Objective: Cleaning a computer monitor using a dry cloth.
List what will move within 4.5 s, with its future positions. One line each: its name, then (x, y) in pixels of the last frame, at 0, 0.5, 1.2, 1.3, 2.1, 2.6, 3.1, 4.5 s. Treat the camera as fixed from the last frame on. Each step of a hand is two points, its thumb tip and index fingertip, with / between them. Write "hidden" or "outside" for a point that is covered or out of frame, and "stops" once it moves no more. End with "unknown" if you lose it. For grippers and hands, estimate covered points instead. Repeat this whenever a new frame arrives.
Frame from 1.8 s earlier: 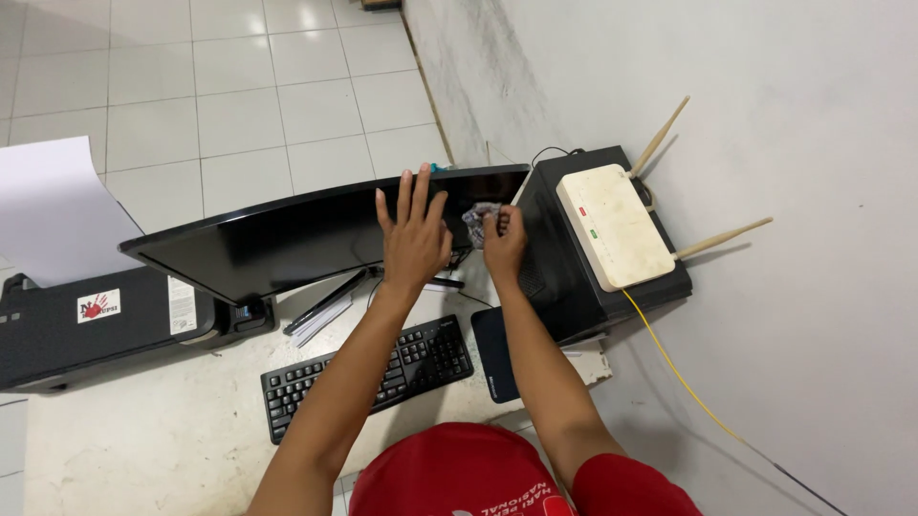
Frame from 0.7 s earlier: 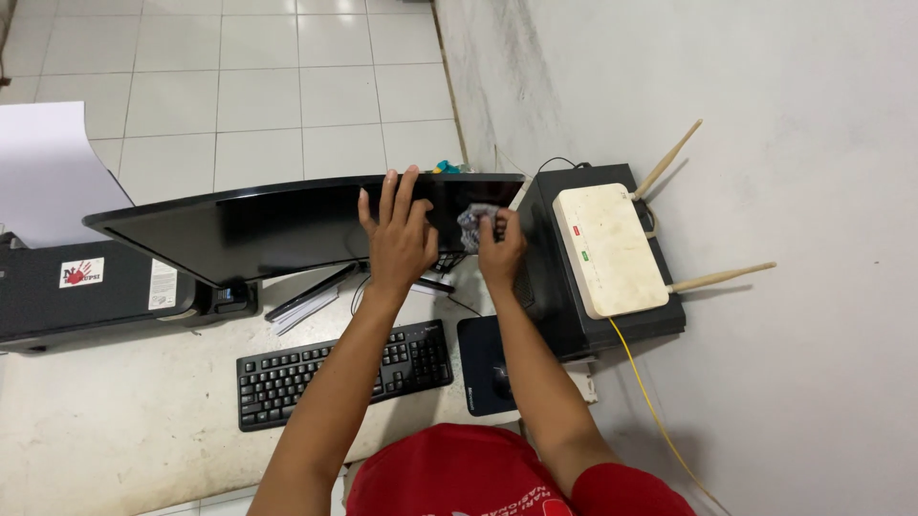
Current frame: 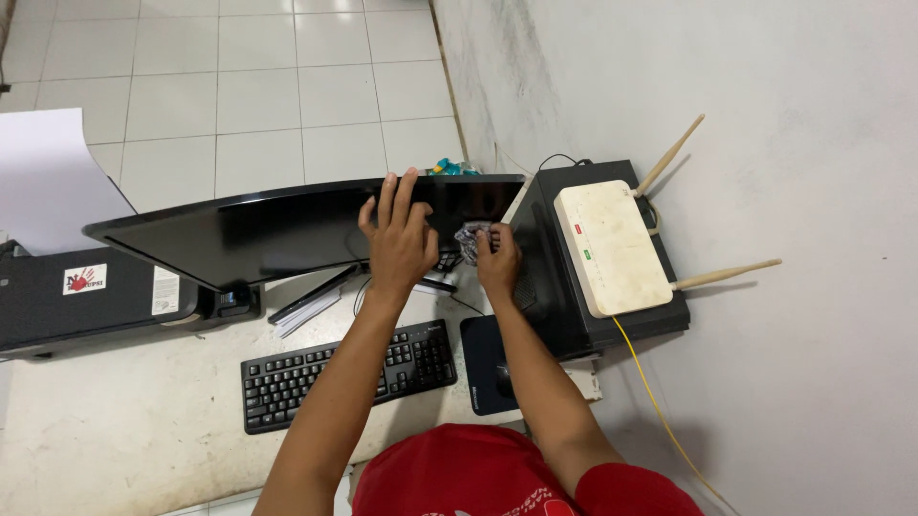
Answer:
grey checkered cloth: (475, 241) (497, 203) (428, 186) (455, 192) (488, 224) (478, 251) (495, 210) (481, 195)
left hand: (424, 226)/(425, 216) (424, 226)/(424, 218) (416, 224)/(412, 206) (414, 226)/(413, 217) (420, 221)/(421, 216) (422, 223)/(420, 221) (424, 223)/(424, 221) (326, 234)/(330, 225)
right hand: (479, 231)/(489, 227) (508, 194)/(519, 190) (428, 182)/(432, 163) (454, 183)/(458, 166) (501, 218)/(507, 207) (479, 251)/(481, 258) (507, 205)/(510, 192) (489, 196)/(505, 180)

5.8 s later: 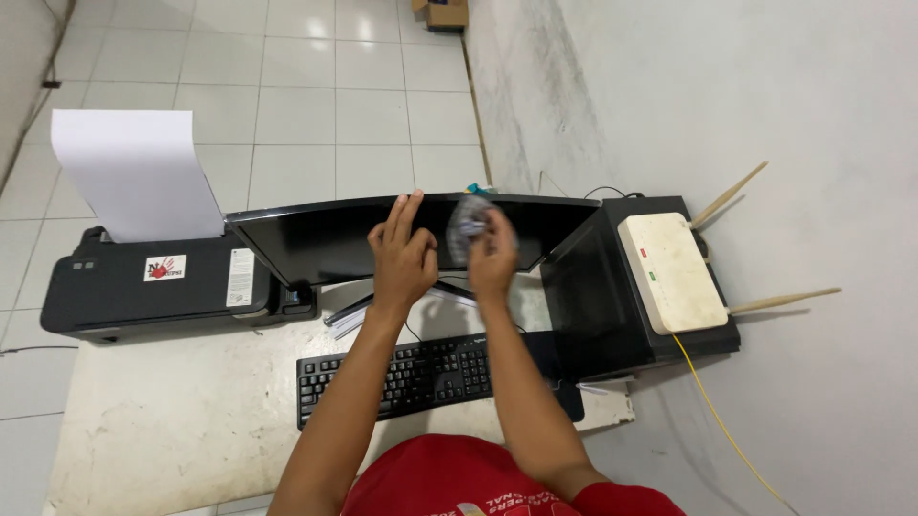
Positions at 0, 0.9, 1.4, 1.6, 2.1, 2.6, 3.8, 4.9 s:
grey checkered cloth: (469, 228) (533, 220) (477, 245) (510, 241) (498, 228) (482, 256) (542, 241) (542, 238)
right hand: (482, 233)/(488, 209) (526, 230)/(561, 210) (459, 241)/(464, 230) (513, 236)/(518, 226) (508, 223)/(510, 210) (476, 254)/(470, 245) (548, 236)/(554, 228) (558, 236)/(564, 226)

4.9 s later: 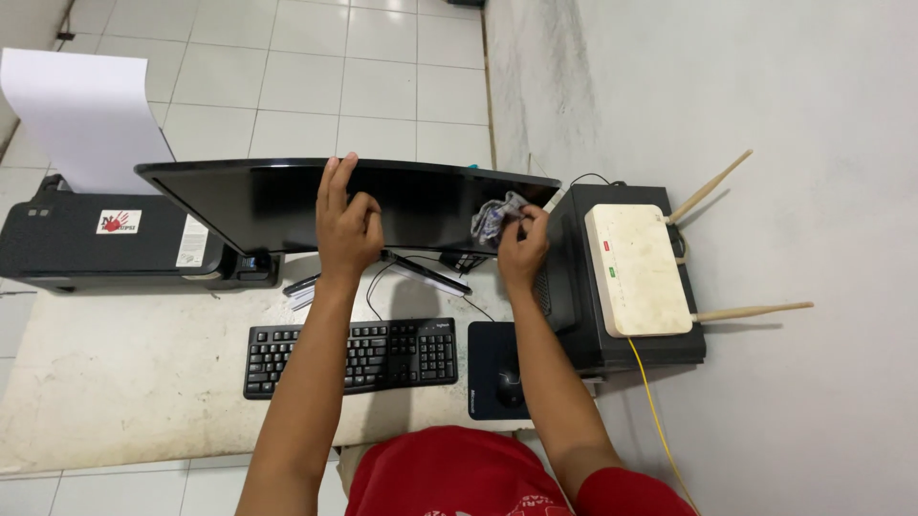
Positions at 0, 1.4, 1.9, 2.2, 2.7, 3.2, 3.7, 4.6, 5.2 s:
grey checkered cloth: (498, 219) (363, 172) (320, 184) (403, 189) (358, 186) (322, 193) (424, 204) (355, 207) (433, 212)
left hand: (367, 208)/(369, 213) (290, 212)/(294, 203) (282, 210)/(286, 208) (285, 208)/(288, 214) stops
right hand: (515, 218)/(522, 208) (366, 178)/(375, 153) (315, 187)/(308, 174) (413, 189)/(413, 176) (373, 190)/(377, 176) (325, 196)/(327, 185) (439, 197)/(449, 191) (365, 206)/(373, 197) (445, 213)/(456, 203)

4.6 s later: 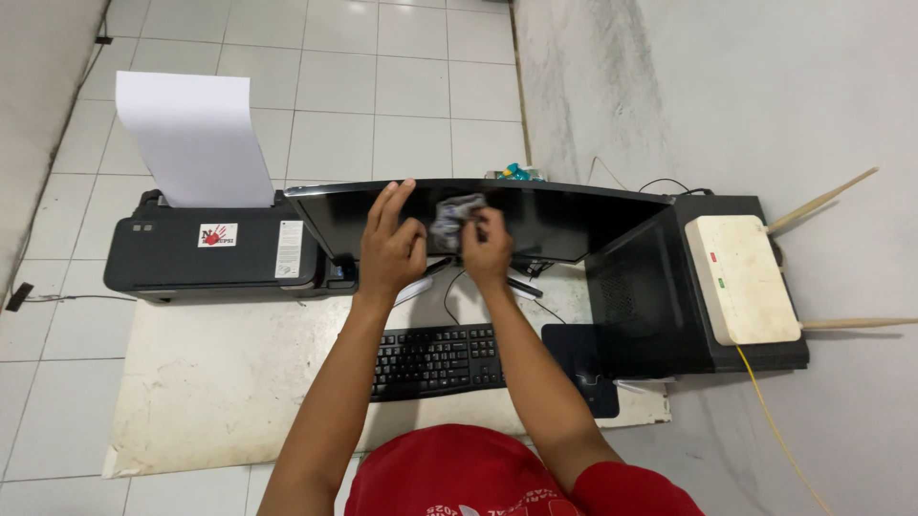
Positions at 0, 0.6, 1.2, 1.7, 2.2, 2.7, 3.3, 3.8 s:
grey checkered cloth: (459, 221) (530, 223) (423, 226) (532, 235) (468, 232) (447, 231) (455, 228) (472, 232)
right hand: (470, 220)/(477, 211) (541, 224)/(553, 214) (424, 235)/(430, 225) (546, 229)/(554, 224) (480, 231)/(484, 228) (453, 235)/(456, 230) (463, 233)/(466, 223) (484, 233)/(488, 224)

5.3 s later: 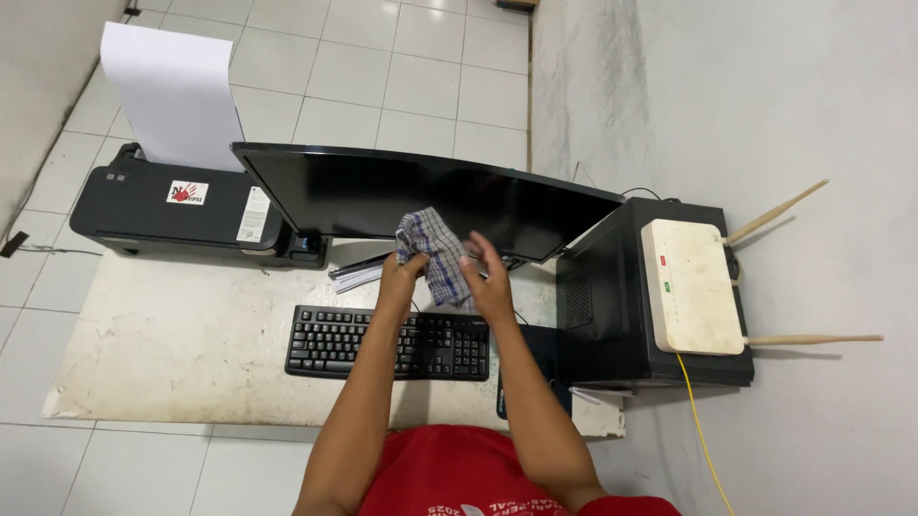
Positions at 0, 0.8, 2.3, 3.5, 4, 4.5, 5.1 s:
grey checkered cloth: (435, 254) (476, 268) (506, 234) (497, 241) (404, 231) (504, 247) (403, 233)
left hand: (424, 255)/(431, 252) (461, 273)/(468, 259) (302, 236)/(261, 206) (311, 242)/(274, 210) stops
right hand: (463, 260)/(471, 236) (465, 260)/(468, 263) (501, 231)/(532, 225) (495, 242)/(520, 228) (399, 247)/(405, 227) (503, 248)/(532, 239) (404, 232)/(412, 231)

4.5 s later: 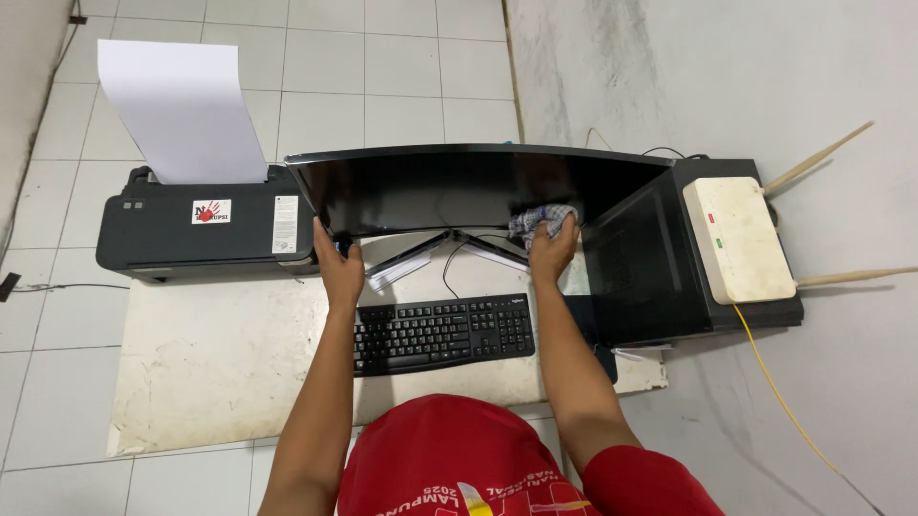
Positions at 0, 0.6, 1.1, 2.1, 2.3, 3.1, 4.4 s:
grey checkered cloth: (542, 222) (449, 222) (539, 215) (550, 224) (526, 222) (354, 235) (375, 283)
left hand: (354, 245)/(315, 217) (356, 244)/(317, 215) (356, 246)/(316, 218) (350, 251)/(314, 215) (349, 251)/(314, 214) (349, 252)/(326, 220) (368, 281)/(368, 269)
right hand: (542, 223)/(570, 210) (451, 221)/(456, 219) (546, 206)/(563, 197) (557, 219)/(570, 211) (534, 220)/(549, 212) (354, 238)/(359, 224) (376, 278)/(378, 260)

